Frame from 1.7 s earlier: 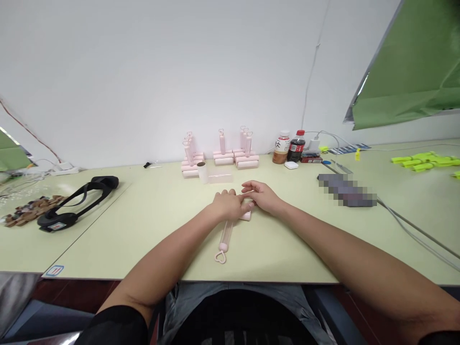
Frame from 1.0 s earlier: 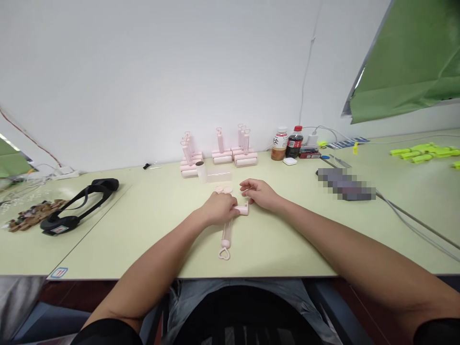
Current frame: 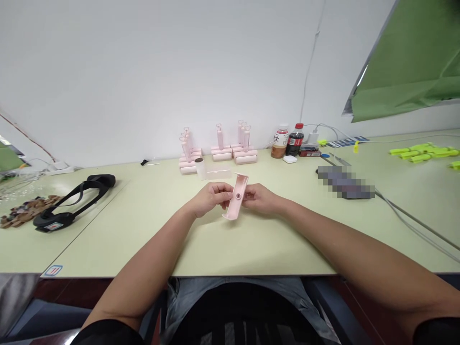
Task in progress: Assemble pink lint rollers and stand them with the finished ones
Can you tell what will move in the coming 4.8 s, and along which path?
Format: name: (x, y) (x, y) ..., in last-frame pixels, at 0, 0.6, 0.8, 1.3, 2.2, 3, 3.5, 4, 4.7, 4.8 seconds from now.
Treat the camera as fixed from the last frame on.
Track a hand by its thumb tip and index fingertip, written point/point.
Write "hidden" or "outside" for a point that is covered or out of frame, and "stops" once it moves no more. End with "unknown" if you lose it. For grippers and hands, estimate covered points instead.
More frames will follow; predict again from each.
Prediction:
pink lint roller head frame: (236, 197) (234, 205) (233, 203) (232, 197) (223, 175) (227, 179) (224, 181) (224, 184) stops
clear handle tube: hidden hidden hidden hidden (210, 197) (210, 200) (210, 204) (220, 202) (221, 198) (220, 198)
left hand: (236, 196)/(237, 197) (242, 204)/(244, 201) (241, 203)/(243, 198) (239, 194)/(238, 194) (219, 175)/(219, 176) (222, 179)/(221, 181) (215, 181)/(220, 180) (213, 194)/(213, 195) (212, 189)/(214, 192) (212, 190)/(213, 192)
right hand: (243, 206)/(231, 201) (244, 207)/(237, 208) (245, 205)/(239, 207) (248, 202)/(244, 202) (221, 201)/(214, 191) (218, 206)/(211, 196) (215, 209)/(205, 202) (225, 206)/(224, 205) (231, 196)/(225, 196) (230, 196)/(224, 197)

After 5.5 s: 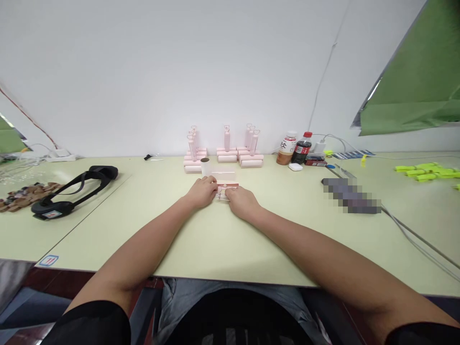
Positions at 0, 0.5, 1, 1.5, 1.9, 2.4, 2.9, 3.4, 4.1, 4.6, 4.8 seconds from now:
right hand: (232, 199)/(228, 198) (227, 203)/(226, 201) (229, 200)/(228, 201) (232, 202)/(231, 204) (233, 203)/(231, 203) (222, 207)/(226, 201) (222, 201)/(226, 198) (223, 198)/(228, 194) (222, 202)/(226, 198) (223, 197)/(228, 196) (223, 198)/(228, 196)

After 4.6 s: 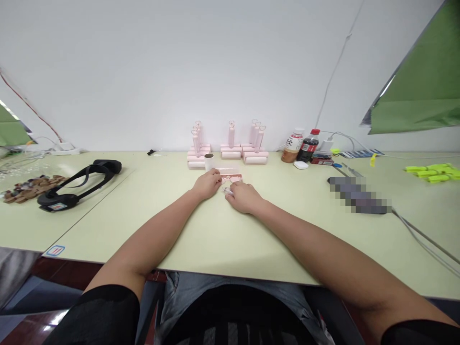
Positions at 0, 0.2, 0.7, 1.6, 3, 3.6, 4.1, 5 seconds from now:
clear handle tube: (228, 192) (228, 192) (229, 194) (225, 190) (202, 172) (202, 170) (208, 171) (209, 169)
pink heart-loop handle cap: hidden hidden hidden (235, 194) (230, 194) (229, 193) (223, 160) (213, 152)
left hand: (220, 182)/(221, 184) (219, 182)/(220, 183) (220, 182)/(221, 182) (232, 179)/(219, 192) (207, 173)/(202, 171) (206, 176)/(202, 168) (210, 178)/(208, 177) (210, 178)/(207, 178)
right hand: (227, 194)/(231, 193) (227, 194)/(231, 193) (228, 197)/(232, 196) (228, 197)/(237, 201) (230, 199)/(223, 193) (228, 195)/(229, 197) (221, 159)/(223, 162) (213, 154)/(213, 156)

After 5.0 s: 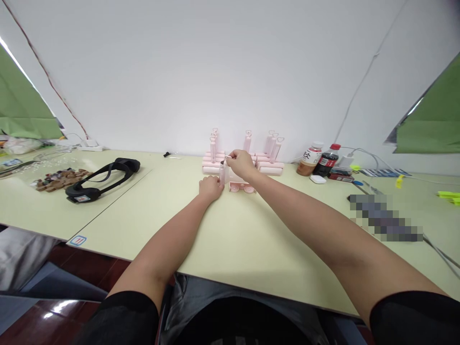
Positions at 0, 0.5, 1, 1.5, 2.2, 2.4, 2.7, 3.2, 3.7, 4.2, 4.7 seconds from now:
pink heart-loop handle cap: (228, 159) (220, 183) (224, 186) (225, 185) (225, 185) (225, 185) (225, 185) hidden hidden hidden hidden
pink lint roller frame with handle: (247, 147) (247, 147) (247, 147) (247, 147) (245, 154) (245, 155) (244, 153) (256, 143) (262, 163) (226, 168) (214, 168)
translucent roller cover: hidden hidden hidden hidden hidden hidden hidden (249, 163) (266, 181) (280, 174) (264, 189)
white adhesive roll: hidden hidden hidden hidden hidden hidden hidden (250, 161) (263, 178) (236, 168) (224, 171)
left hand: (222, 184)/(219, 184) (218, 191)/(221, 186) (221, 190)/(219, 190) (222, 188)/(222, 186) (222, 180)/(222, 181) (221, 180)/(220, 181) (218, 178)/(217, 180) (231, 173)/(225, 164) (256, 184)/(254, 177) (223, 161)/(221, 167) (213, 160)/(211, 169)
right hand: (228, 161)/(228, 163) (222, 189)/(222, 188) (226, 186)/(225, 186) (249, 162)/(245, 161) (246, 154)/(244, 138) (244, 159)/(243, 144) (244, 154)/(242, 141) (263, 137)/(258, 126) (266, 185)/(264, 174) (276, 176)/(275, 170) (260, 199)/(265, 186)

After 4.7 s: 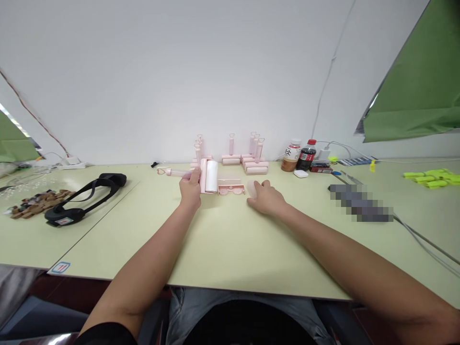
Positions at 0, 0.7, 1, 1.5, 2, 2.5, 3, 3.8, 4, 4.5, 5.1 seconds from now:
pink lint roller frame with handle: (197, 175) (197, 176) (197, 176) (198, 176) (217, 181) (244, 196) (223, 226) (229, 224) (232, 223) (234, 231) (234, 231)
translucent roller cover: (252, 189) (246, 189) (245, 189) (255, 182) (257, 181) stops
white adhesive roll: (211, 176) (211, 177) (210, 177) (212, 177) (233, 187) (255, 194) (242, 210) (238, 205) (243, 202) (248, 197) (249, 201)
left hand: (199, 166)/(199, 175) (199, 168)/(198, 176) (199, 168)/(199, 176) (199, 169)/(200, 178) (221, 175)/(222, 180) (244, 201)/(241, 204) (239, 215)/(233, 204) (242, 194)/(224, 195) (240, 192)/(225, 195) (233, 201)/(232, 200) (237, 204)/(241, 198)
right hand: (250, 199)/(254, 185) (242, 196)/(249, 186) (242, 196)/(248, 186) (266, 189)/(256, 175) (242, 185)/(240, 176) (248, 203)/(247, 194) (234, 224)/(233, 212) (233, 204)/(237, 209) (236, 201)/(240, 206) (244, 204)/(243, 194) (246, 208)/(243, 196)

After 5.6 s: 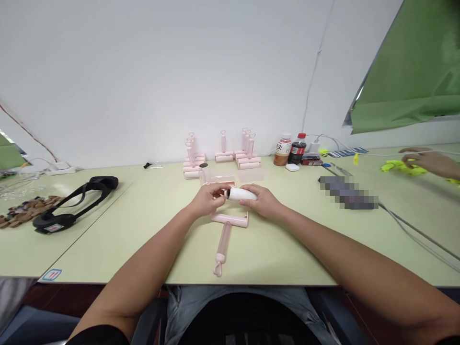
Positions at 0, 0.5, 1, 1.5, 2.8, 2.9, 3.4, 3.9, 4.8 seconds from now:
pink lint roller frame with handle: (227, 227) (227, 227) (227, 227) (227, 227) (227, 229) (227, 229) (228, 229) (227, 229) (230, 210)
white adhesive roll: (242, 195) (243, 195) (239, 189) (220, 177) (278, 156) (276, 162) (270, 166) stops
pink round end cap: (224, 194) (222, 192) hidden hidden (250, 189) (250, 189) (250, 189) (248, 188) (245, 189)
pink round end cap: hidden (255, 207) (255, 203) (257, 194) (261, 194) stops
left hand: (225, 199)/(232, 191) (238, 199)/(234, 184) (230, 188)/(227, 191) (213, 175)/(210, 176) (242, 215)/(237, 213) (242, 223)/(237, 218) (238, 224)/(232, 224) (239, 224)/(232, 223) (235, 191)/(229, 200)
right hand: (239, 202)/(237, 191) (248, 194)/(236, 197) (246, 186)/(241, 192) (257, 196)/(256, 195) (273, 154)/(283, 144) (271, 160)/(282, 149) (264, 171)/(264, 166) (257, 190)/(250, 186) (241, 219)/(242, 223)

